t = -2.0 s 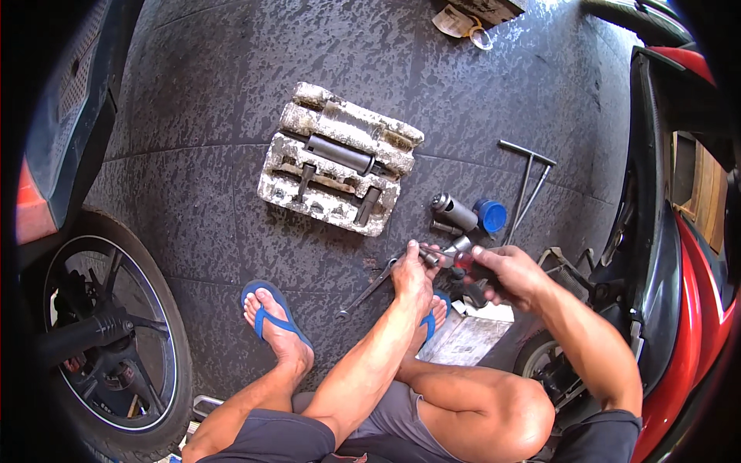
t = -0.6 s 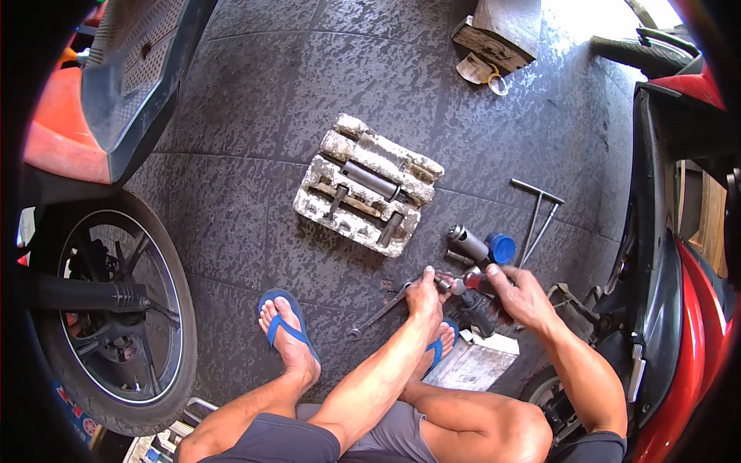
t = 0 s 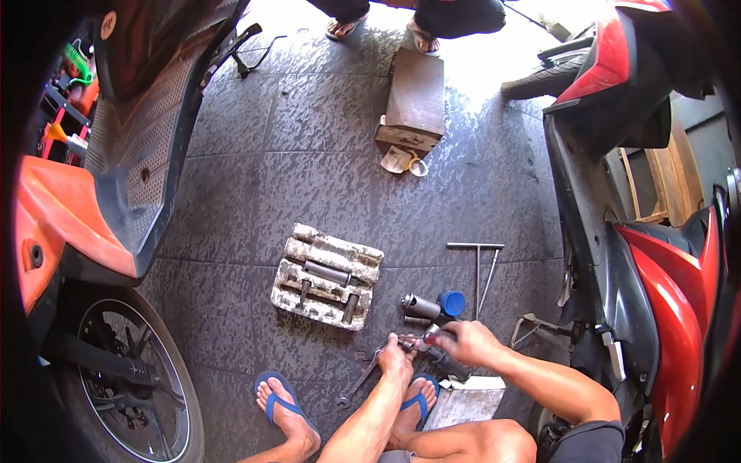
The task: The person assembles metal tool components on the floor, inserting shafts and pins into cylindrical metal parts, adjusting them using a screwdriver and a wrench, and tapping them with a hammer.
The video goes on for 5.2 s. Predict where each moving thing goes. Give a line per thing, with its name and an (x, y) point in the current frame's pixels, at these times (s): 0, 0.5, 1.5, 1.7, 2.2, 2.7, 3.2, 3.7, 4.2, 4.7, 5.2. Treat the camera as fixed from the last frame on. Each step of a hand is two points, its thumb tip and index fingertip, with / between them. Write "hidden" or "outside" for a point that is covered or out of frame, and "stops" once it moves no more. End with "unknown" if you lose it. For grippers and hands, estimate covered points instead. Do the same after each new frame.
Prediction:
cylindrical metal puller with threaded shaft: (421, 307) (421, 307) (421, 307) (421, 307) (421, 307) (421, 307) (421, 307) (421, 307) (421, 307) (411, 304) (413, 321)
red and black screwdriver: (438, 338) (432, 341) (434, 340) (433, 343) (456, 334) stops
small metal collet with pin: (406, 345) (412, 339) (405, 336) (403, 338) (399, 341) (410, 340) (418, 338) (417, 345) (368, 339) stops
left hand: (390, 331)/(404, 332) (394, 327)/(405, 328) (388, 323)/(400, 325) (388, 323)/(399, 326) (387, 324)/(396, 329) (418, 339)/(408, 332) (418, 341)/(410, 335) (414, 349)/(414, 342) (372, 339)/(366, 340) (369, 337)/(358, 320) (400, 317)/(395, 306)
right hand: (440, 336)/(444, 334) (440, 333)/(448, 317) (444, 328)/(451, 323) (442, 327)/(452, 318) (462, 333)/(465, 326) (420, 340)/(423, 328) (425, 334)/(423, 333) (419, 349)/(425, 336) (481, 314)/(479, 311) (418, 314)/(427, 293) (413, 331)/(422, 309)

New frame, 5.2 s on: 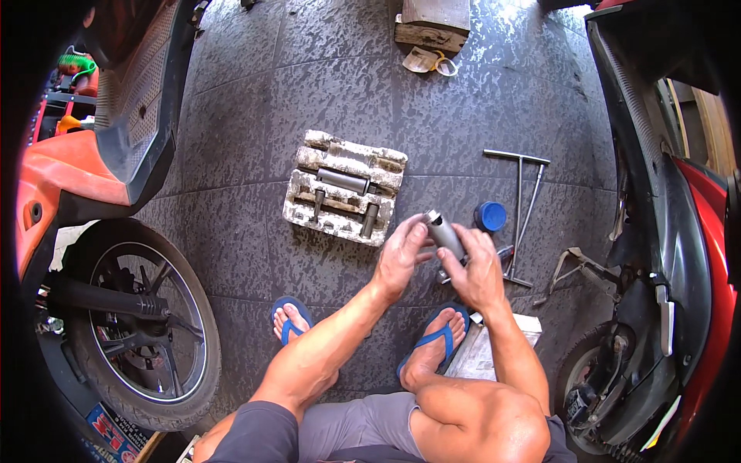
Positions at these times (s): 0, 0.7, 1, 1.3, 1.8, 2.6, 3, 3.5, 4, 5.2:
cylindrical metal puller with threaded shaft: (446, 236) (411, 235) (410, 232) (407, 232) (407, 230) (413, 233) (412, 233) (413, 240) (410, 237) (445, 305)
left hand: (429, 231)/(427, 218) (374, 191)/(405, 200) (392, 191)/(400, 201) (387, 200)/(399, 191) (384, 198)/(387, 195) (393, 201)/(397, 195) (392, 200)/(395, 193) (392, 201)/(396, 195) (391, 208)/(393, 197) (438, 311)/(431, 296)
right hand: (444, 248)/(456, 223) (444, 243)/(430, 271) (426, 250)/(425, 245) (429, 244)/(420, 244) (424, 251)/(430, 239) (439, 249)/(436, 238) (432, 250)/(425, 248) (436, 251)/(422, 254) (433, 255)/(428, 250) (452, 310)/(455, 296)

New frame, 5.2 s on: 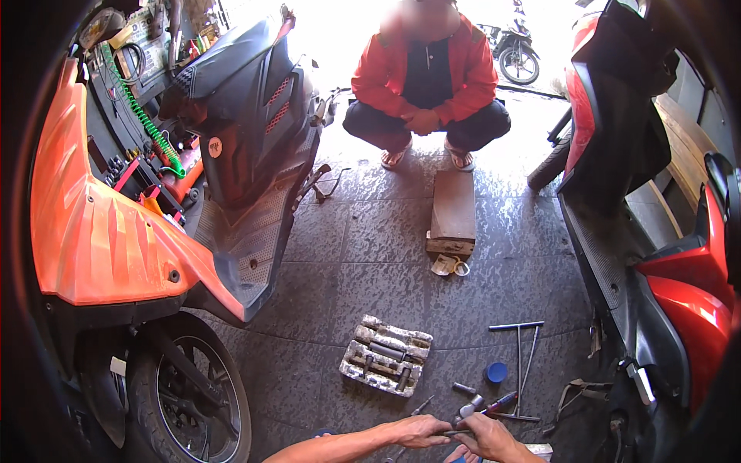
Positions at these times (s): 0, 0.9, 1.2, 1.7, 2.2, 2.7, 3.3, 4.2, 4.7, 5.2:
cylindrical metal puller with threaded shaft: (456, 433) (453, 441) (454, 441) (454, 442) (456, 446) (459, 440) (455, 445) (466, 414) (453, 425) (453, 425)
left hand: (451, 438)/(446, 431) (448, 446)/(446, 436) (449, 447)/(445, 438) (449, 446)/(448, 438) (449, 448)/(450, 441) (451, 445)/(452, 438) (449, 447)/(454, 439) (465, 417)/(468, 403) (458, 403)/(448, 399) (460, 391)/(463, 390)
right hand: (460, 432)/(462, 422) (453, 445)/(460, 438) (452, 443)/(460, 440) (454, 439)/(463, 442) (455, 443)/(463, 442) (454, 440)/(461, 438) (454, 444)/(461, 442) (479, 397)/(459, 398) (449, 406)/(437, 416) (455, 399)/(444, 410)

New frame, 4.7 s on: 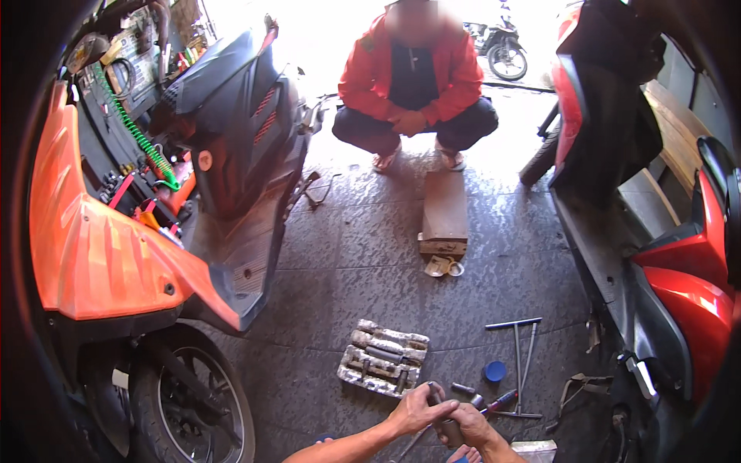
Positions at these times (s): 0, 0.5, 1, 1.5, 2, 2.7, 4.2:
left hand: (453, 404)/(443, 401) (454, 392)/(458, 391) (452, 384)/(462, 381) (457, 388)/(466, 383) (449, 387)/(460, 386) (452, 389)/(461, 389) (451, 382)/(458, 384)
right hand: (444, 407)/(433, 418) (450, 400)/(440, 411) (446, 400)/(436, 411) (451, 398)/(440, 410) (456, 395)/(443, 400) (455, 401)/(444, 409) (457, 396)/(449, 402)

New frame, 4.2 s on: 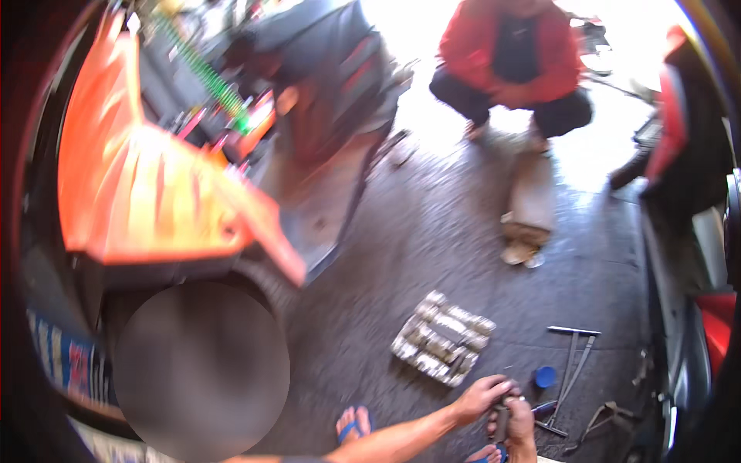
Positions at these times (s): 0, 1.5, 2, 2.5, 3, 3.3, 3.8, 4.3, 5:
cylindrical metal puller with threaded shaft: (501, 422) (500, 422) (504, 425) (497, 427) (494, 429) (492, 430) (492, 431) (496, 428) (500, 394)
left hand: (512, 378)/(518, 382) (517, 375)/(523, 377) (514, 379)/(522, 382) (500, 382)/(511, 381) (499, 386)/(504, 381) (503, 382)/(502, 382) (503, 383)/(498, 389) (506, 390)/(504, 397) (486, 373)/(491, 381)
right hand: (511, 395)/(501, 399) (504, 399)/(496, 399) (512, 398)/(498, 404) (505, 399)/(492, 405) (503, 399)/(489, 405) (500, 400)/(486, 406) (500, 403)/(486, 408) (505, 400)/(489, 406) (509, 407)/(527, 389)

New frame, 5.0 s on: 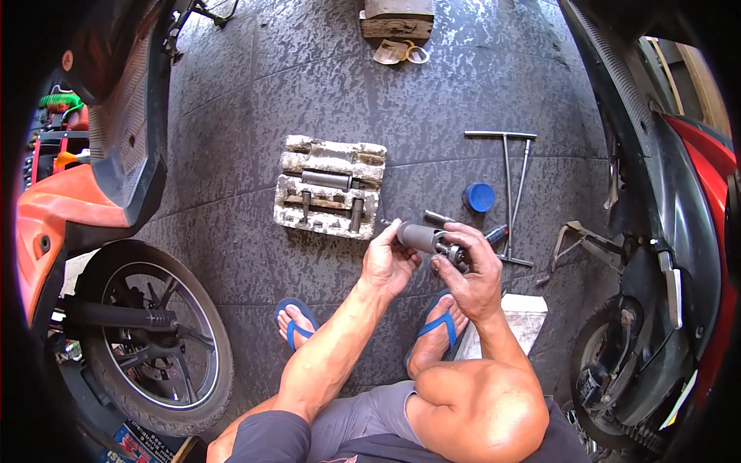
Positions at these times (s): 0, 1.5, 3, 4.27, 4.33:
cylindrical metal puller with threaded shaft: (420, 238) (401, 258) (411, 226) (447, 245) (457, 247)
red and black screwdriver: (496, 236) (478, 244) (491, 220) stops
left hand: (393, 214)/(404, 221) (373, 200)/(400, 208) (431, 225)/(422, 218) (378, 202)/(406, 211) (399, 242)/(398, 240)
right hand: (438, 256)/(452, 227) (493, 244)/(486, 224) (465, 271)/(472, 256) (451, 255)/(445, 255) (456, 256)/(452, 253)

